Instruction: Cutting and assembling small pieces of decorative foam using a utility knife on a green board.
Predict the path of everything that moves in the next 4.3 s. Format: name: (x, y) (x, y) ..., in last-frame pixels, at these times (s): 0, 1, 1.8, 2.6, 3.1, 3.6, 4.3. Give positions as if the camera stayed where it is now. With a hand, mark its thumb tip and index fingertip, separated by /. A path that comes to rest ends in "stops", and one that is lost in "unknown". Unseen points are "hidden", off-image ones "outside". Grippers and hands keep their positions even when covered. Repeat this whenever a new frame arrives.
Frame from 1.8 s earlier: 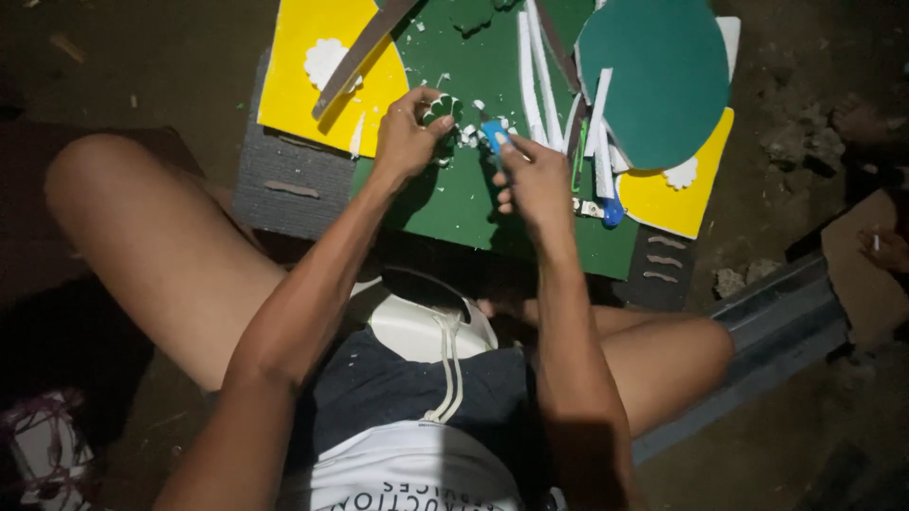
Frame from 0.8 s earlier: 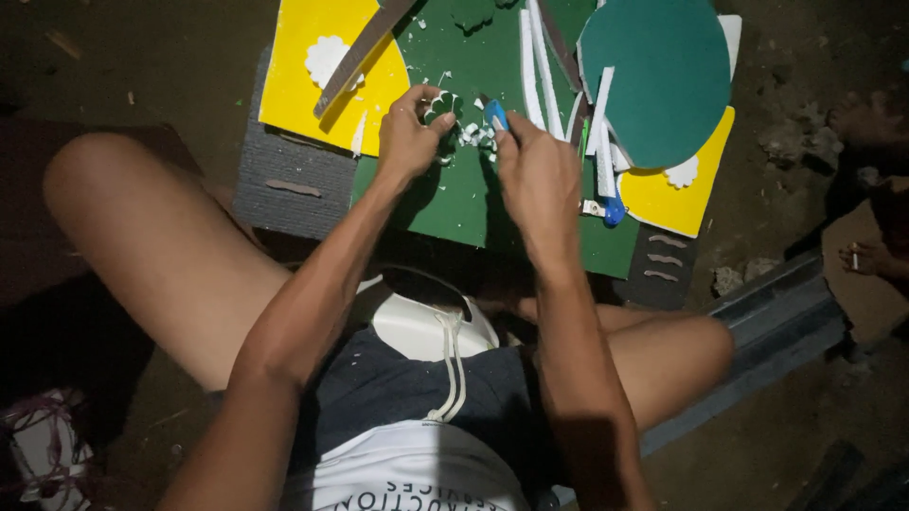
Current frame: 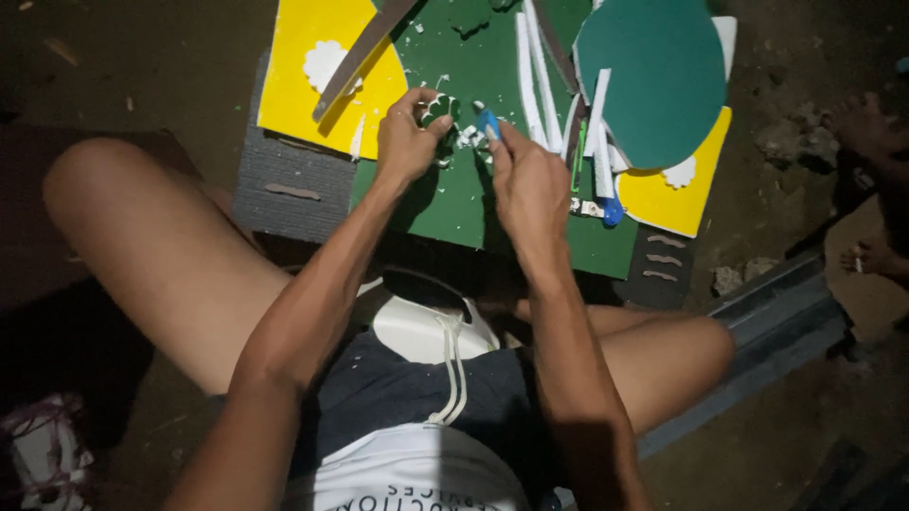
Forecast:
blue utility knife: (491, 128) (478, 132) (521, 133) (526, 144) (517, 149) (501, 137) (489, 141)
green and white scalloped foam leaf: (440, 111) (440, 113) (474, 141) (482, 139) (449, 119) stops
left hand: (443, 123)/(438, 101) (445, 127)/(440, 104) (482, 146)/(480, 124) (482, 143)/(464, 124) (454, 125)/(446, 105) (449, 125)/(448, 114) (448, 126)/(448, 113)
right hand: (499, 147)/(503, 126) (488, 148)/(491, 135) (497, 154)/(515, 148) (500, 162)/(517, 158) (516, 175)/(528, 148) (516, 163)/(504, 141) (498, 167)/(494, 156)

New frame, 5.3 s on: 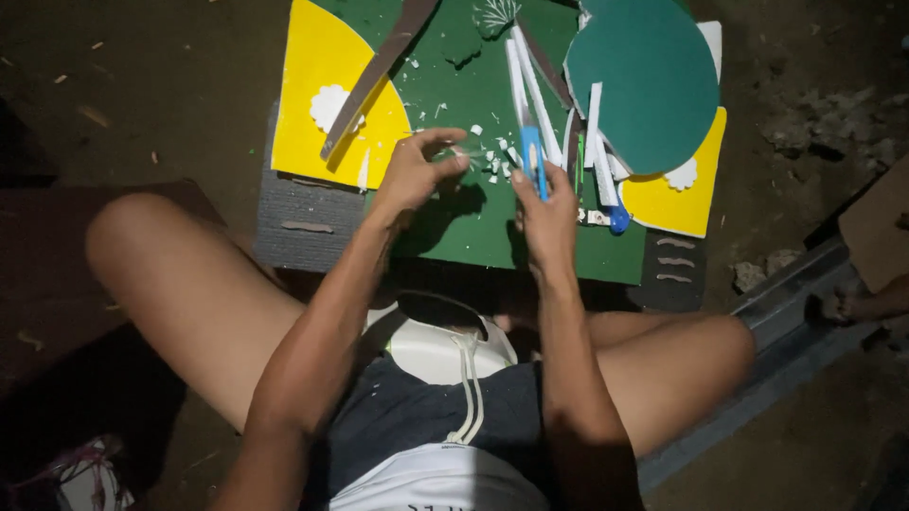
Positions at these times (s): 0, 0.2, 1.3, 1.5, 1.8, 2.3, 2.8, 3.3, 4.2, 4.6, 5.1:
blue utility knife: (533, 150) (504, 142) (490, 165) (490, 165) (486, 163) (488, 158) (483, 161) (490, 164) (493, 169) (493, 165) (565, 146)
green and white scalloped foam leaf: (446, 153) (455, 151) (438, 136) (436, 135) (435, 136) (436, 134) (441, 136) (439, 134) (436, 125) (439, 129) (474, 123)
left hand: (466, 164)/(456, 134) (473, 165)/(450, 123) (448, 155)/(442, 142) (445, 154)/(441, 141) (444, 152)/(438, 139) (447, 152)/(441, 137) (449, 154)/(446, 141) (449, 153)/(447, 138) (447, 143)/(442, 130) (453, 143)/(446, 132) (478, 145)/(465, 115)
right hand: (517, 174)/(530, 165) (489, 166)/(507, 155) (520, 195)/(497, 171) (516, 204)/(503, 184) (498, 188)/(499, 182) (499, 176)/(494, 163) (504, 186)/(493, 173) (498, 187)/(496, 175) (502, 185)/(501, 173) (504, 179)/(503, 172) (543, 159)/(550, 161)

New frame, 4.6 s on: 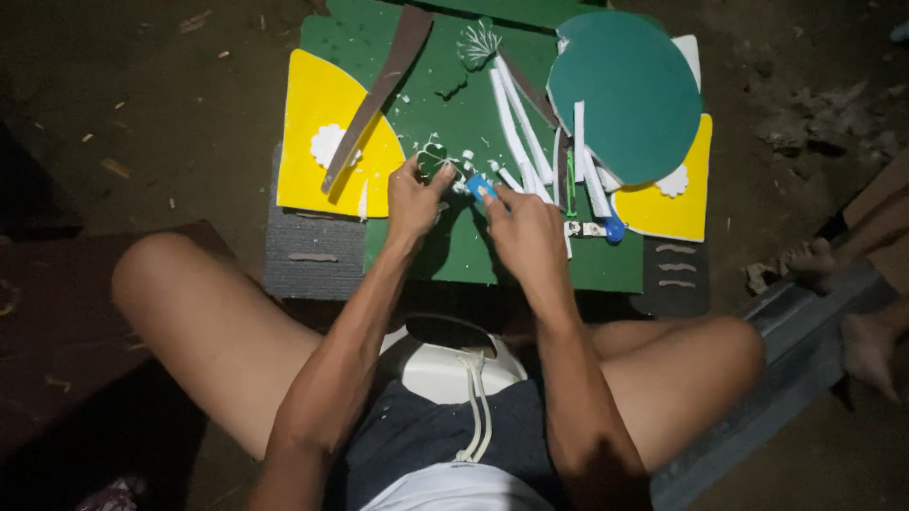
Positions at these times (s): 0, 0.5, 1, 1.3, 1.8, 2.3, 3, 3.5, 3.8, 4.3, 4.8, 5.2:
blue utility knife: (483, 190) (550, 167) (548, 150) (555, 150) (561, 157) (502, 171) (492, 173) (504, 175) (495, 174) (545, 160) (545, 160) (535, 160)
green and white scalloped foam leaf: (433, 160) (464, 152) (496, 155) (504, 157) (498, 153) (460, 139) (458, 145) (463, 145) (465, 145) (451, 147) (461, 150) (475, 155)
left hand: (447, 172)/(440, 163) (468, 172)/(455, 146) (411, 113)/(422, 129) (486, 153)/(459, 120) (487, 150)/(477, 139) (455, 145)/(451, 129) (456, 148)/(452, 133) (455, 150)/(452, 134) (457, 152)/(454, 136) (451, 153)/(443, 140) (453, 148)/(440, 128) (465, 160)/(450, 144)
right hand: (493, 202)/(493, 195) (530, 181)/(537, 183) (515, 163)/(534, 161) (520, 165)/(539, 161) (521, 165)/(539, 162) (512, 190)/(513, 169) (501, 191)/(505, 174) (506, 194)/(505, 164) (499, 194)/(498, 163) (538, 180)/(553, 155) (534, 182)/(539, 168) (523, 180)/(534, 162)

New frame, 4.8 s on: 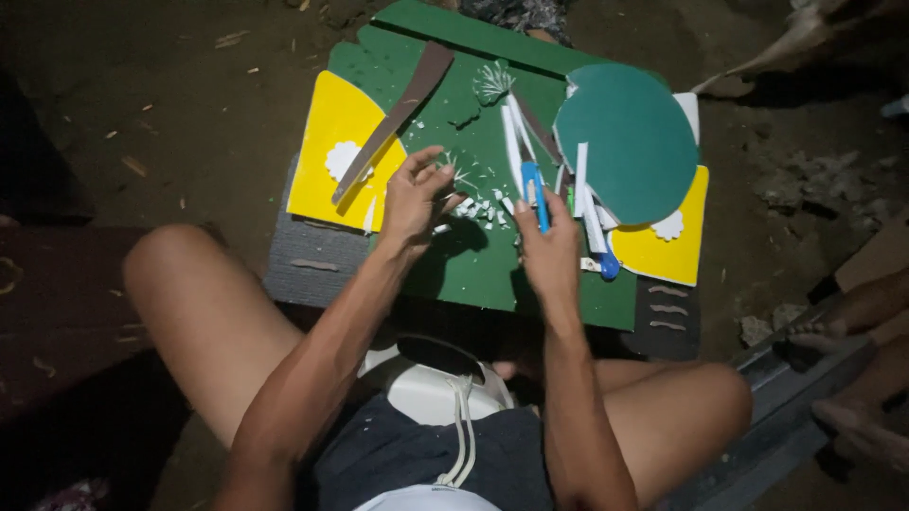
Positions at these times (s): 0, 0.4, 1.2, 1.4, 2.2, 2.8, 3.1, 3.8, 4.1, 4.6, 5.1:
blue utility knife: (534, 189) (525, 188) (500, 190) (483, 211) (473, 206) (474, 199) (471, 207) (492, 210) (471, 214) (476, 217) (504, 181)
green and white scalloped foam leaf: (457, 173) (470, 179) (458, 190) (446, 183) (447, 181) (447, 180) (445, 180) (448, 184) (449, 182) (443, 182) (457, 196)
left hand: (449, 170)/(439, 152) (460, 182)/(448, 167) (456, 199)/(448, 179) (442, 191)/(436, 173) (444, 190)/(437, 172) (439, 193)/(439, 173) (436, 192)/(439, 173) (435, 194)/(439, 176) (436, 193)/(441, 175) (432, 194)/(435, 175) (455, 196)/(447, 176)
right hand: (522, 208)/(528, 196) (513, 205)/(525, 191) (483, 209)/(503, 192) (474, 227)/(492, 200) (470, 225)/(482, 203) (475, 213)/(485, 194) (471, 224)/(478, 205) (490, 230)/(499, 198) (471, 231)/(473, 196) (476, 236)/(479, 212) (483, 197)/(506, 177)

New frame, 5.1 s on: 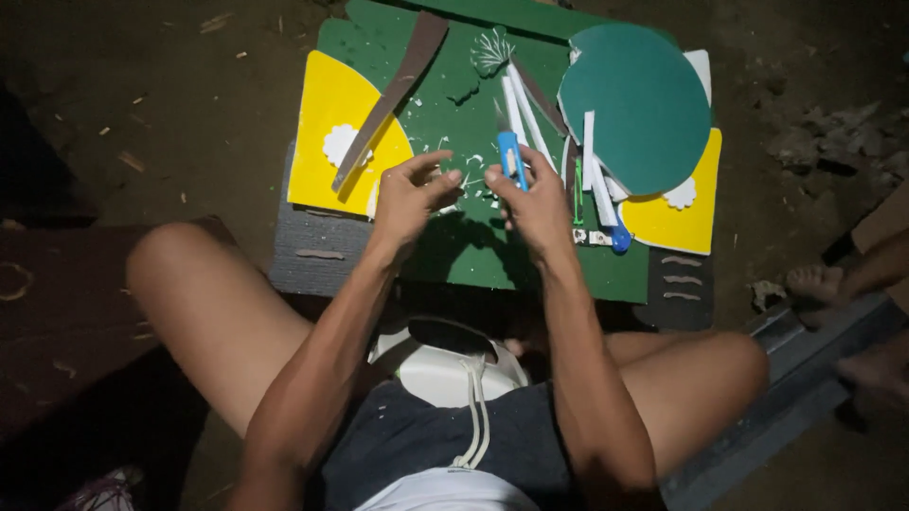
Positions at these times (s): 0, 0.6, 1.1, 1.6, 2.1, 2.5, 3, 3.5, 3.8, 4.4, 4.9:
blue utility knife: (511, 158) (483, 185) (480, 193) (506, 174) (492, 181) (494, 183) (489, 186) (482, 183) (513, 169) (520, 172) (520, 174)
green and white scalloped foam leaf: (463, 176) (448, 166) (449, 163) (458, 164) (454, 169) (436, 154) (438, 152) (438, 153) (435, 158) (482, 195) (485, 194)
left hand: (461, 176)/(451, 155) (446, 173)/(439, 152) (446, 172)/(439, 151) (447, 172)/(439, 148) (448, 178)/(445, 154) (437, 166)/(427, 129) (436, 163)/(427, 127) (434, 163)/(425, 128) (433, 160)/(419, 118) (467, 158)/(464, 153) (482, 182)/(471, 155)
right hand: (490, 176)/(513, 152) (477, 201)/(485, 179) (477, 212)/(486, 195) (500, 191)/(512, 173) (491, 201)/(497, 169) (500, 210)/(500, 183) (494, 210)/(494, 187) (488, 210)/(497, 205) (502, 184)/(521, 163) (499, 197)/(524, 171) (499, 199)/(523, 178)

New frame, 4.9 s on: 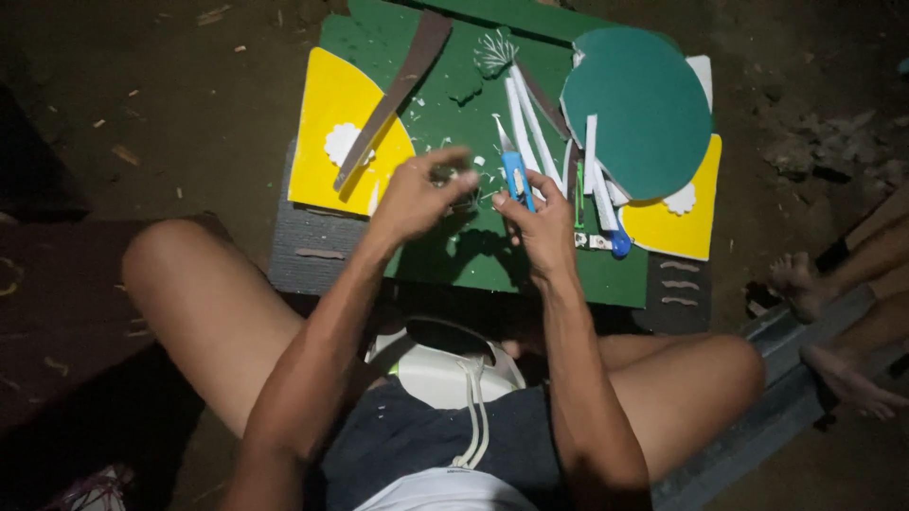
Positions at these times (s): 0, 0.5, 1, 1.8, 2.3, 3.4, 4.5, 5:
blue utility knife: (516, 175) (515, 170) (480, 180) (470, 194) (472, 194) (491, 196) (526, 170) (522, 181)
green and white scalloped foam leaf: (480, 194) (475, 181) (440, 163) (440, 163) (444, 166) (447, 170) (453, 178) (478, 194)
left hand: (477, 183)/(466, 156) (451, 156)/(439, 141) (443, 177)/(441, 156) (436, 176)/(437, 157) (439, 180)/(441, 161) (442, 182)/(445, 160) (452, 190)/(451, 166) (480, 175)/(477, 173)
right hand: (494, 200)/(519, 178) (492, 187)/(519, 168) (481, 204)/(483, 172) (474, 219)/(473, 194) (476, 214)/(476, 190) (503, 213)/(505, 195) (539, 188)/(536, 167) (499, 194)/(520, 185)

